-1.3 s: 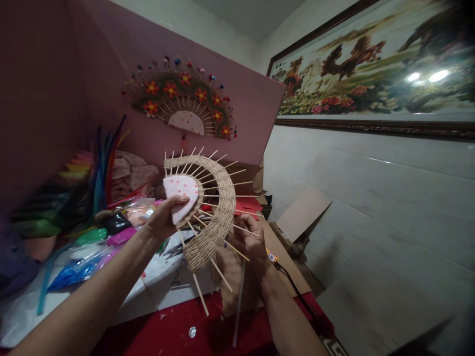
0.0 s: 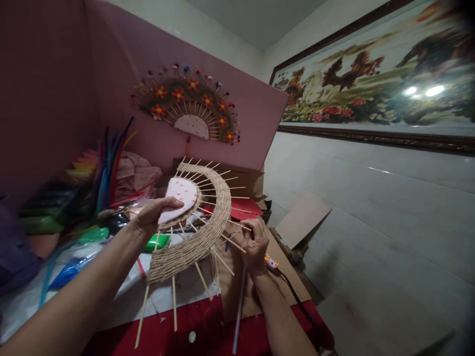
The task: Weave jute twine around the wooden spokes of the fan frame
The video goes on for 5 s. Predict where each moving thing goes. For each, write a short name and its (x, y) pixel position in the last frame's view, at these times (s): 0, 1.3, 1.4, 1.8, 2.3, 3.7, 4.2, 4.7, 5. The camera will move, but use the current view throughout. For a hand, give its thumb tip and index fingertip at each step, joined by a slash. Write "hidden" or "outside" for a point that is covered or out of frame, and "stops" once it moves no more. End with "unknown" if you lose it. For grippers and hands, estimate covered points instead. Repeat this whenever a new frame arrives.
jute-woven fan frame with wooden spokes: (194, 210) (194, 212) (194, 212) (190, 207) (193, 208) (193, 209) (185, 204) (190, 208) (193, 210)
left hand: (180, 207)/(191, 197) (181, 209)/(189, 206) (180, 209)/(189, 205) (177, 207)/(186, 201) (181, 211)/(186, 207) (179, 209)/(183, 207) (172, 205)/(180, 202) unknown
right hand: (245, 225)/(241, 225) (235, 227)/(233, 229) (233, 228)/(231, 229) (253, 237)/(247, 224) (239, 239)/(224, 228) (244, 240)/(227, 234) (246, 224)/(231, 218) (229, 231)/(228, 237) (231, 227)/(227, 233)

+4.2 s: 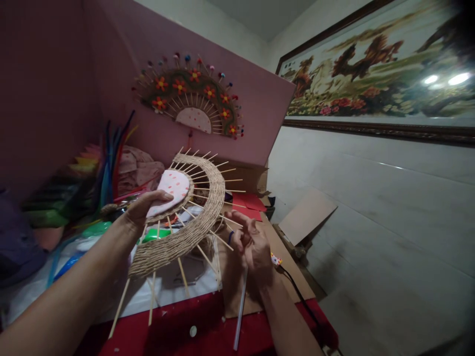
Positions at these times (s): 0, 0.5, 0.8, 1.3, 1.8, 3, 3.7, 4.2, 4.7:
jute-woven fan frame with wooden spokes: (186, 199) (190, 203) (193, 206) (189, 206) (185, 209) hidden (195, 223) (205, 228) (205, 228)
right hand: (248, 220)/(232, 213) (230, 227)/(229, 233) (233, 223)/(228, 229) (241, 219)/(239, 223) (256, 215)/(253, 219) (251, 214)/(247, 218) (263, 211)/(259, 214) (253, 214)/(252, 215) (248, 215)/(240, 219)

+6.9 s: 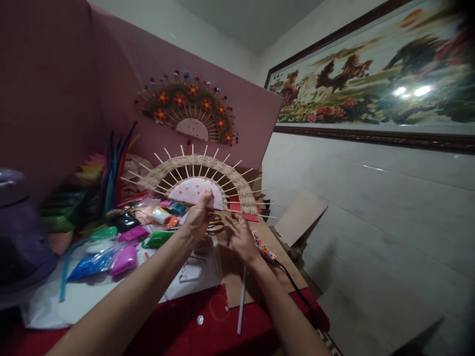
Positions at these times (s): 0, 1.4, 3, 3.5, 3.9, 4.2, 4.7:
jute-woven fan frame with wooden spokes: (197, 182) hidden (241, 212) (241, 213) (242, 212) (243, 212) (247, 206)
left hand: (213, 193)/(214, 200) (193, 184)/(198, 179) (212, 201)/(214, 198) (213, 199)/(215, 199) (213, 210)/(218, 204) (212, 213)/(220, 205) (204, 205)/(218, 204)

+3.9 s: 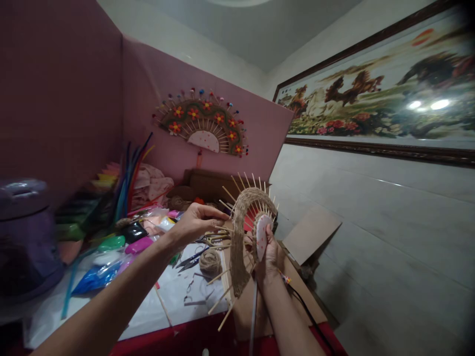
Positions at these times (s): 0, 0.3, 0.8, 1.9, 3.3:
jute-woven fan frame with wooden spokes: (252, 227) (253, 227) (258, 221) (262, 216) (262, 217)
left hand: (225, 227)/(231, 219) (225, 230)/(232, 221) (216, 220)/(230, 219) (217, 220)/(223, 221) (226, 222)/(230, 224)
right hand: (266, 226)/(256, 224) (268, 226)/(258, 223) (275, 224)/(265, 222) (278, 225)/(268, 221) (279, 225)/(269, 221)

